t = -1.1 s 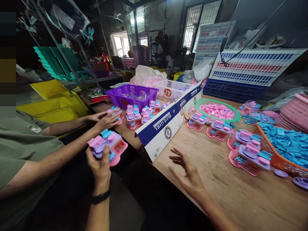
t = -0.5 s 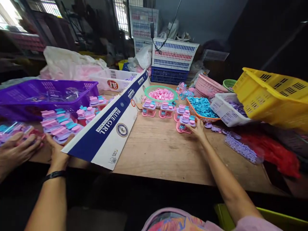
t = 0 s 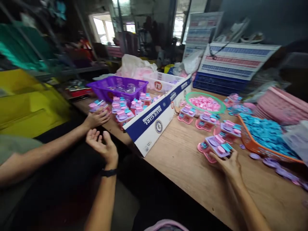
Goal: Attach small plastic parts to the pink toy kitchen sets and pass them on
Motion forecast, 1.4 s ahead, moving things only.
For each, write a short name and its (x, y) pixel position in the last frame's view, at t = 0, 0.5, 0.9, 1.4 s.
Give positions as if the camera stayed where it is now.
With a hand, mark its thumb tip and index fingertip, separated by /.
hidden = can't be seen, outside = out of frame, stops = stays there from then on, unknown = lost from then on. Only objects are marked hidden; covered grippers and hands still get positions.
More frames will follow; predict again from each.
pink toy kitchen set with purple top: (216, 149) (126, 175) (107, 142) (114, 131)
left hand: (107, 133)/(93, 131) (131, 168)/(123, 148) (109, 141)/(98, 134) (120, 133)/(113, 125)
right hand: (208, 152)/(224, 147) (151, 184)/(153, 150) (177, 156)/(176, 145) (184, 159)/(184, 153)

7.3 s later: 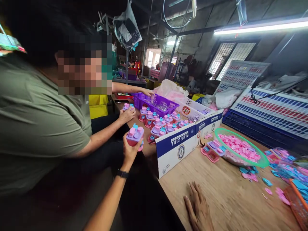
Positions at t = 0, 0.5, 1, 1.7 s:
pink toy kitchen set with purple top: (135, 137) (148, 128) stops
pink toy kitchen set with purple top: (213, 151) (213, 151) (201, 161) (164, 191)
left hand: (142, 139)/(130, 133) (147, 132)/(139, 127) (146, 142)/(139, 133) (166, 195)/(162, 170)
right hand: (187, 198)/(190, 184) (203, 180)/(206, 171) unknown

